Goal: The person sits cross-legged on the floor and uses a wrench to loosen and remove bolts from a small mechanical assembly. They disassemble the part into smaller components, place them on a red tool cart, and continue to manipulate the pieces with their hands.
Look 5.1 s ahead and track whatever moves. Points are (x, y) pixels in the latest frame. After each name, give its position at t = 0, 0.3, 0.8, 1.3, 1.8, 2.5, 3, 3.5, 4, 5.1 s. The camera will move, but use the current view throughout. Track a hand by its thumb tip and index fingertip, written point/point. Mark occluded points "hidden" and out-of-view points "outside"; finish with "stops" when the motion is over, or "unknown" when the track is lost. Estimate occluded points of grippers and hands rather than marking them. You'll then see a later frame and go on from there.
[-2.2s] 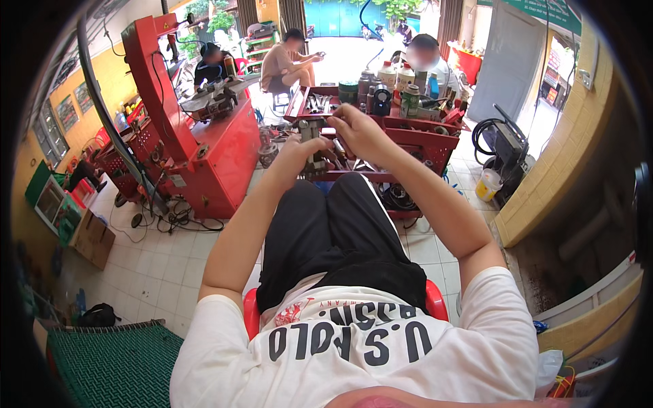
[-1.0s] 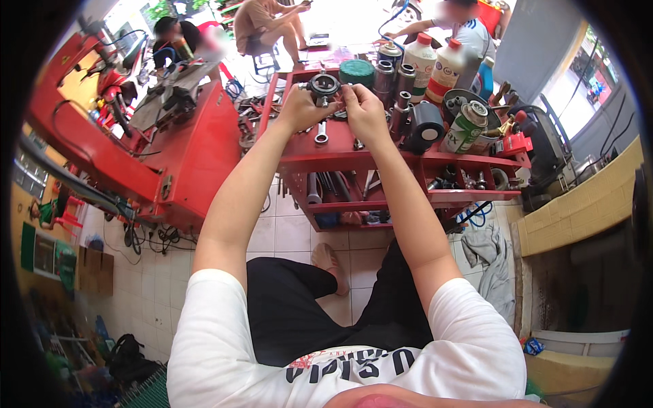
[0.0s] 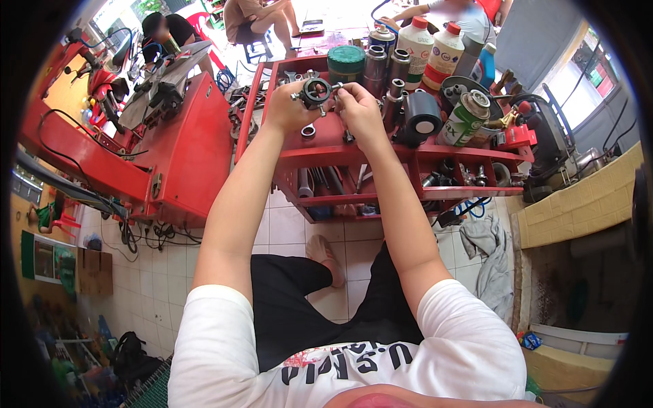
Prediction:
metal ring assembly with bolts: (315, 93) (310, 87) (302, 78) stops
left hand: (332, 105)/(323, 93) (327, 98)/(316, 89) (313, 91)/(309, 86) (317, 99)/(311, 93) (315, 99)/(311, 94) (319, 100)/(309, 97) (318, 99)/(309, 97) (317, 102)/(308, 99) (317, 100)/(311, 96) (302, 95)/(294, 80)
right hand: (341, 85)/(335, 100) (332, 73)/(332, 85) (328, 69)/(319, 78) (333, 72)/(326, 86) (330, 70)/(327, 88) (334, 75)/(328, 80) (332, 73)/(329, 89) (333, 76)/(326, 90) (328, 73)/(322, 88) (296, 95)/(301, 102)

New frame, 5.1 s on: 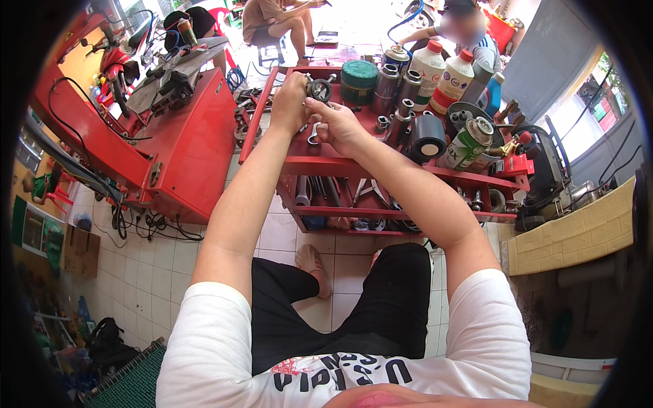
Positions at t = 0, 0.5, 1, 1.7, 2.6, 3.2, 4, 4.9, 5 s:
right hand: (309, 102)/(312, 110) (311, 104)/(317, 103) (318, 103)/(317, 99) (318, 98)/(318, 100) (331, 97)/(318, 108) (330, 95)/(320, 108) (327, 96)/(320, 107) (330, 91)/(322, 104) (331, 90)/(322, 103)

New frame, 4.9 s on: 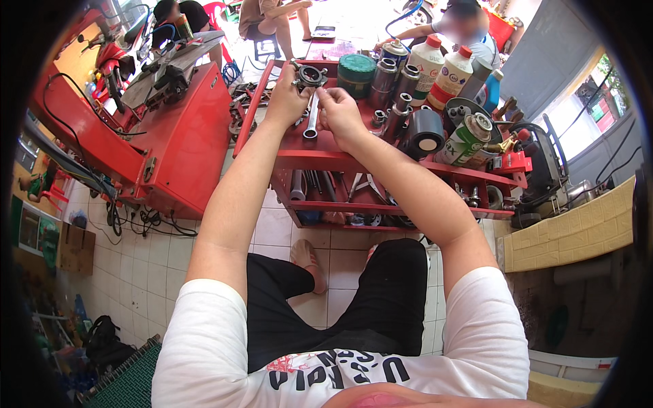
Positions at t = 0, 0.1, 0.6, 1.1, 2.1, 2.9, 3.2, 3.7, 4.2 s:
right hand: (325, 84)/(317, 98) (326, 83)/(317, 97) (321, 89)/(314, 100) (323, 86)/(319, 93) (325, 86)/(318, 96) (325, 87)/(315, 99) (318, 94)/(319, 97) (322, 86)/(326, 87) (327, 88)/(318, 98)

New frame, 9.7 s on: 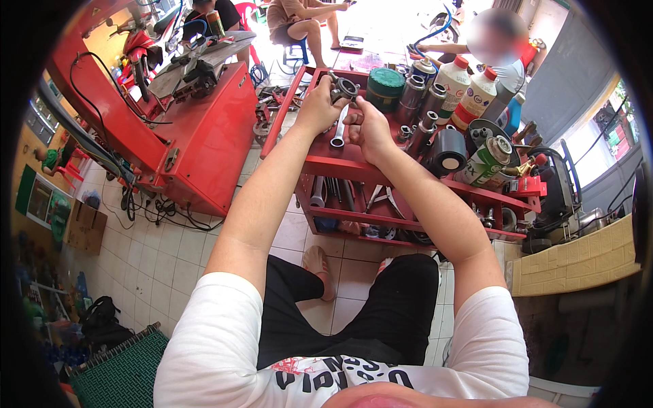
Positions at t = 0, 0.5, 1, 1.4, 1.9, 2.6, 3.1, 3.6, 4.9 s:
metal ring assembly with bolts: (344, 89) (347, 89) (344, 90) (343, 90) (345, 89) (322, 106) (329, 109) stops
left hand: (345, 100)/(335, 83) (347, 101)/(338, 84) (345, 101)/(336, 85) (345, 100)/(335, 84) (346, 98)/(336, 83) (327, 90)/(331, 100) (333, 96)/(332, 111) stops

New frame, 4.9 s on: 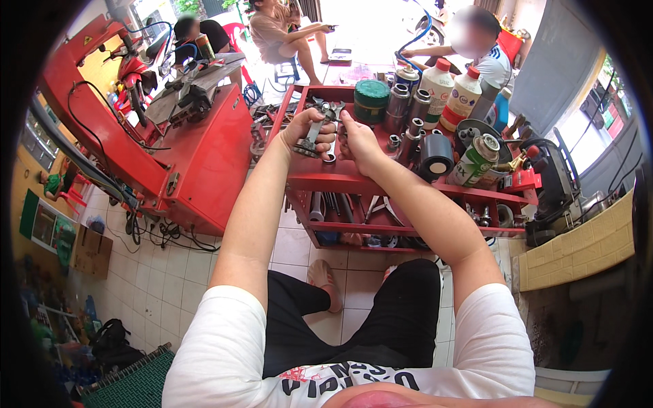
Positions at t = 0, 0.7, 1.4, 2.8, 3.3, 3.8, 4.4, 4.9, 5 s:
left hand: (320, 113)/(319, 130) (318, 113)/(319, 129) (320, 113)/(321, 131) (321, 109)/(327, 125) (326, 112)/(337, 123) (328, 114)/(330, 127) stops

